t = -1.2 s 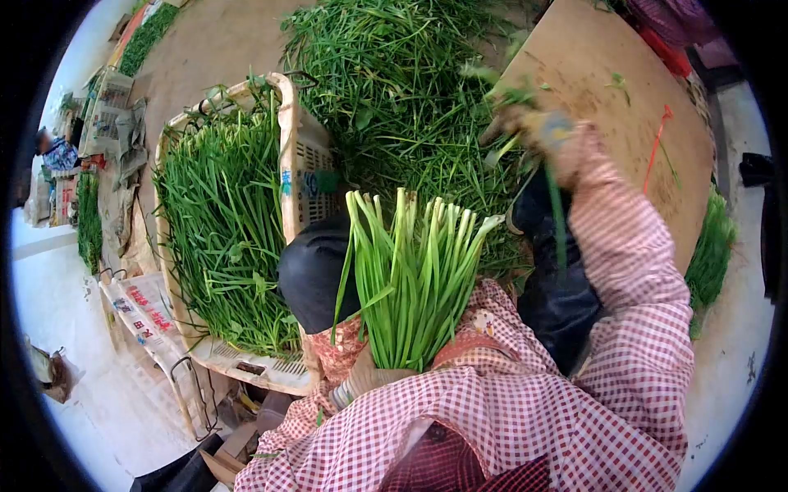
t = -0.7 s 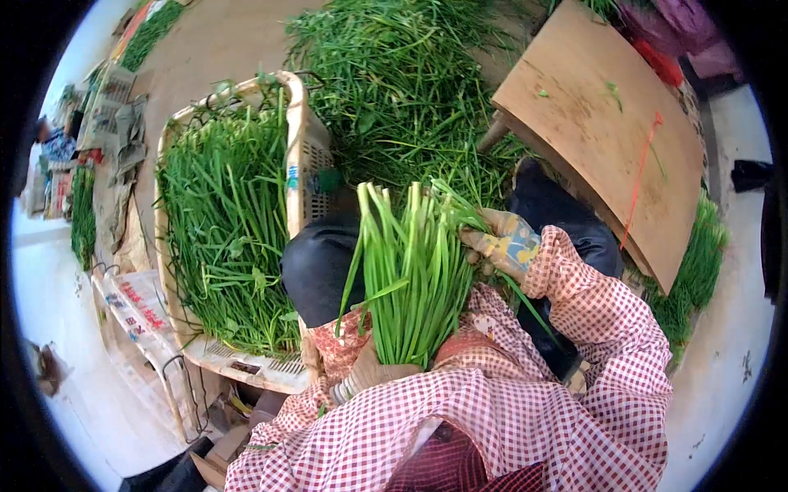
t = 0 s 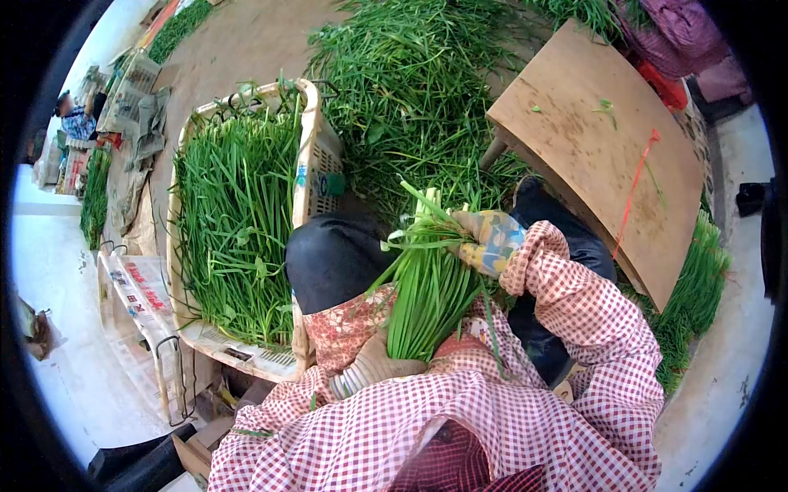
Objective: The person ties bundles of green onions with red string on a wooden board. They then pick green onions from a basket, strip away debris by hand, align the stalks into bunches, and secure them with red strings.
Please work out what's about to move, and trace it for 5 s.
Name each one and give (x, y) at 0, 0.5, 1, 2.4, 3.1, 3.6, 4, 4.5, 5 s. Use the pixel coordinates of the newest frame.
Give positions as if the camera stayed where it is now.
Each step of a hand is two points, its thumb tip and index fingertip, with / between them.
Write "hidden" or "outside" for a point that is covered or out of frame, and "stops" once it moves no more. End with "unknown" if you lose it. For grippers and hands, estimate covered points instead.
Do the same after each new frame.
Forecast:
bunch of green onions: (427, 285) (424, 279) (428, 278) (416, 292) (375, 288) (335, 300) (343, 298) (334, 302) (445, 292)
handful of loose leaf scraps: (438, 229) (448, 149) (432, 131) hidden hidden hidden hidden hidden hidden
left hand: (402, 315)/(422, 301) (420, 328)/(435, 317) (417, 320)/(427, 319) (411, 378)/(420, 327) (387, 377)/(384, 332) (344, 377)/(348, 324) (339, 362)/(339, 310) (345, 380)/(344, 330) (391, 376)/(385, 319)
right hand: (451, 249)/(443, 221) (459, 175)/(449, 166) (439, 150)/(432, 142) (438, 241)/(428, 229) (447, 248)/(430, 231) (497, 118)/(499, 96) (388, 253)/(389, 198) (460, 171)/(464, 146) (496, 183)/(441, 182)

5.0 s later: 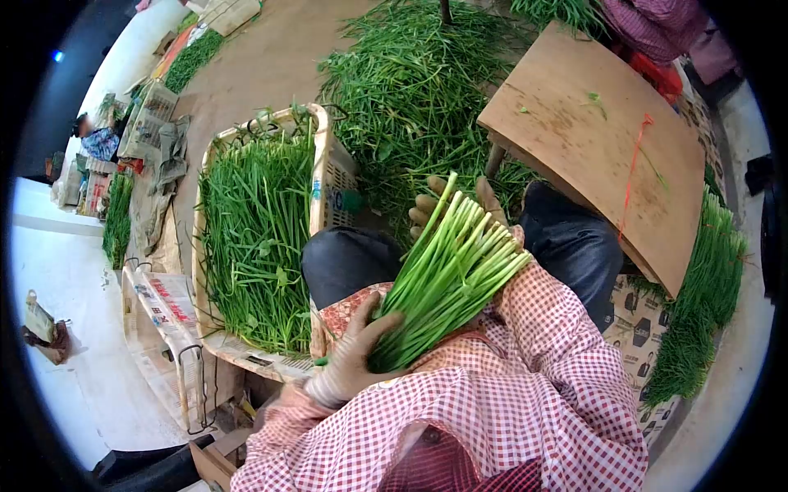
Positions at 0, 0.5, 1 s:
bunch of green onions: (443, 280) (438, 291) (410, 288)
left hand: (398, 365)/(390, 308) (416, 343)/(432, 302) (409, 323)/(409, 294)
right hand: (484, 179)/(433, 181) (498, 162)/(486, 166) (427, 268)/(438, 237)

